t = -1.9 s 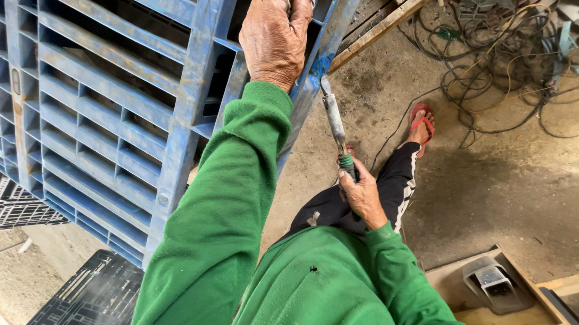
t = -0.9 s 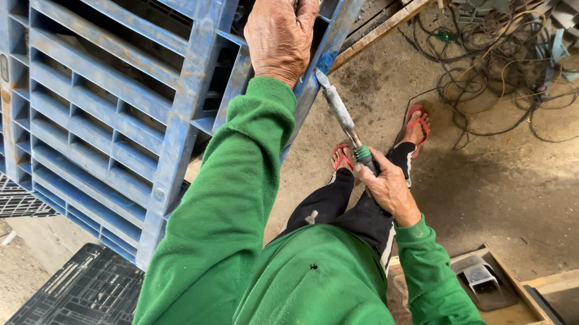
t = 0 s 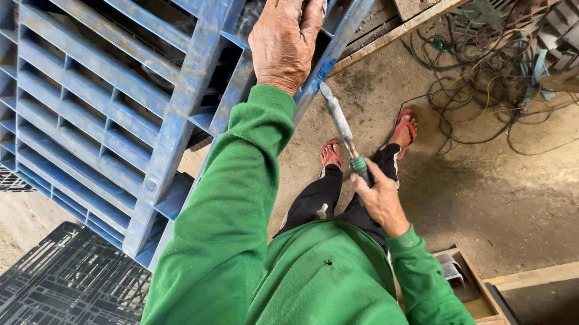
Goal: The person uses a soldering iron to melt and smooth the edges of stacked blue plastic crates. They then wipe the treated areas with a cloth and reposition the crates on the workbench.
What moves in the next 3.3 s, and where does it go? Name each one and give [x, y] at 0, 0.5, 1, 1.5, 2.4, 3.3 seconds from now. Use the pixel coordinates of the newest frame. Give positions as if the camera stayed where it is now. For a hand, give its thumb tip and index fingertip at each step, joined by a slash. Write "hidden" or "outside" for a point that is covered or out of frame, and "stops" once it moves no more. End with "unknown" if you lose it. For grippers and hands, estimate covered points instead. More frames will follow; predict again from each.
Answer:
small grey cloth: [303, 13] [295, 7] [299, 2] [295, 5] [297, 3] [289, 1]
left hand: [319, 0]/outside outside/[310, 9] outside outside/[306, 8] stops
right hand: [353, 177]/[358, 160] [345, 175]/[349, 160] [352, 169]/[357, 151] [353, 170]/[358, 151] [340, 178]/[343, 162] [331, 175]/[334, 160]

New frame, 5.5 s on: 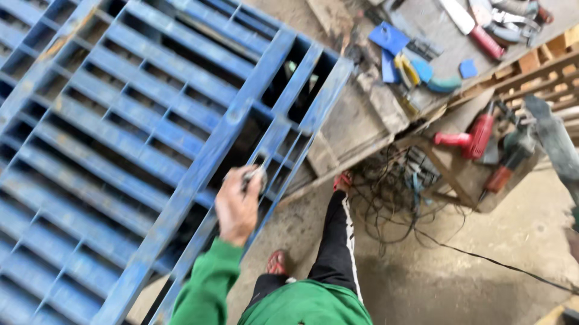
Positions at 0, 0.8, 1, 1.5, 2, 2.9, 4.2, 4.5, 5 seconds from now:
green-handled soldering iron: hidden [395, 26] [360, 47] [184, 236] stops
blue plastic pallet crate: [127, 144] [127, 144] [127, 144] outside [96, 320] outside outside outside outside
small grey cloth: [254, 177] [322, 17] [295, 32] [295, 32] [295, 32] [295, 32] [295, 32] hidden hidden
left hand: [255, 175]/[253, 168] [330, 25]/[319, 11] [331, 82]/[315, 66] [210, 249]/[187, 246] [203, 239]/[173, 243] outside [173, 254]/[187, 262] [191, 285]/[199, 290] [203, 322]/[198, 318]

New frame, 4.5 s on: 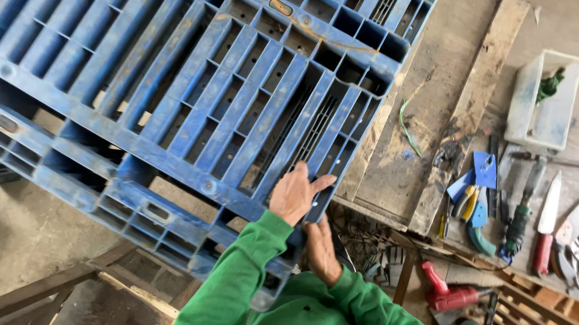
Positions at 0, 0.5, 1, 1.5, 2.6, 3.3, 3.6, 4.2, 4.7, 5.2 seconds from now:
blue plastic pallet crate: [199, 113] [273, 116] [281, 102] [301, 99] [294, 90] [332, 96] [317, 98] [251, 102] [250, 100] [208, 100]
left hand: [332, 180]/[304, 181] [283, 202]/[261, 189] [318, 179]/[295, 152] [346, 161]/[317, 131] [256, 177]/[281, 183] [235, 200]/[238, 202] [217, 191]/[219, 192] [108, 172]/[100, 173] [106, 133]/[71, 142] [174, 137]/[172, 126]
right hand: [306, 226]/[304, 207] [366, 187]/[361, 184] [371, 103]/[377, 93] [360, 107]/[367, 97] [394, 95]/[410, 101] [382, 181]/[393, 189] [368, 188]/[377, 194] [279, 162]/[289, 168] [253, 147]/[267, 157] [236, 131]/[256, 143]

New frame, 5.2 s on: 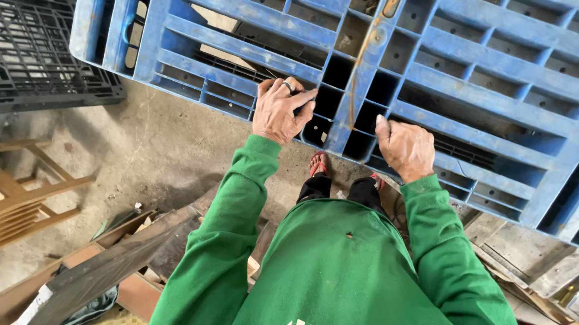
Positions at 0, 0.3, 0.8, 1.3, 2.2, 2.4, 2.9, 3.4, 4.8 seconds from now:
blue plastic pallet crate: [362, 72] [359, 72] [361, 78] [380, 107] [415, 138] [425, 139] [496, 126] [462, 131] [394, 73]
left hand: [313, 104]/[316, 92] [313, 102]/[311, 82] [310, 98]/[306, 84] [276, 108]/[276, 108] [389, 196]/[386, 183] [482, 233]/[490, 218] [463, 214]/[469, 204] [444, 214]/[449, 204] [536, 108]/[530, 71]
right hand: [380, 120]/[392, 140] [375, 113]/[386, 133] [381, 118]/[384, 127] [428, 194]/[439, 174] [493, 230]/[511, 210] [494, 233]/[513, 215] [494, 295]/[495, 285] outside [558, 175]/outside

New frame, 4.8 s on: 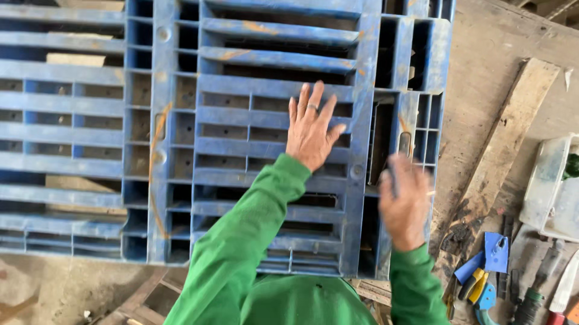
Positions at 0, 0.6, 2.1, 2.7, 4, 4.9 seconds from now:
blue plastic pallet crate: [222, 122] [237, 136] [223, 216] [233, 203] [204, 232] [241, 243]
left hand: [345, 129]/[333, 99] [314, 258]/[298, 235] [126, 256]/[83, 243] [182, 235]/[137, 222] [168, 250]/[114, 212] [316, 242]/[296, 203]
right hand: [384, 179]/[395, 165] [420, 182]/[423, 184] [311, 283]/[317, 271] [334, 259]/[348, 273] [281, 307]/outside [271, 317]/outside

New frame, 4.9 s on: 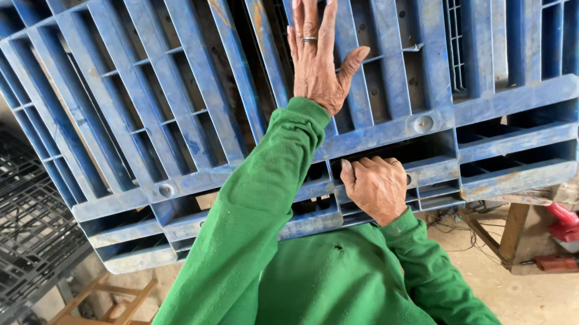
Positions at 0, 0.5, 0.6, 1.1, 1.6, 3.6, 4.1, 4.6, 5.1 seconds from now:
blue plastic pallet crate: [289, 95] [316, 96] [320, 90] [328, 86] [293, 89] [242, 70] stops
small grey cloth: hidden hidden hidden hidden hidden outside [533, 55] [236, 30] [210, 38]
clear plastic tub with green rag: hidden hidden hidden hidden hidden outside [506, 26] [214, 9] [204, 30]
left hand: [366, 51]/[330, 4] [328, 43]/[303, 12] [329, 60]/[306, 22] [330, 91]/[311, 38] unknown
right hand: [343, 160]/[358, 178] [342, 158]/[360, 170] [342, 155]/[360, 165] [343, 150]/[360, 159] [348, 150]/[363, 160] outside [568, 102]/[553, 108] [323, 10]/[327, 23] [487, 119]/[494, 99]

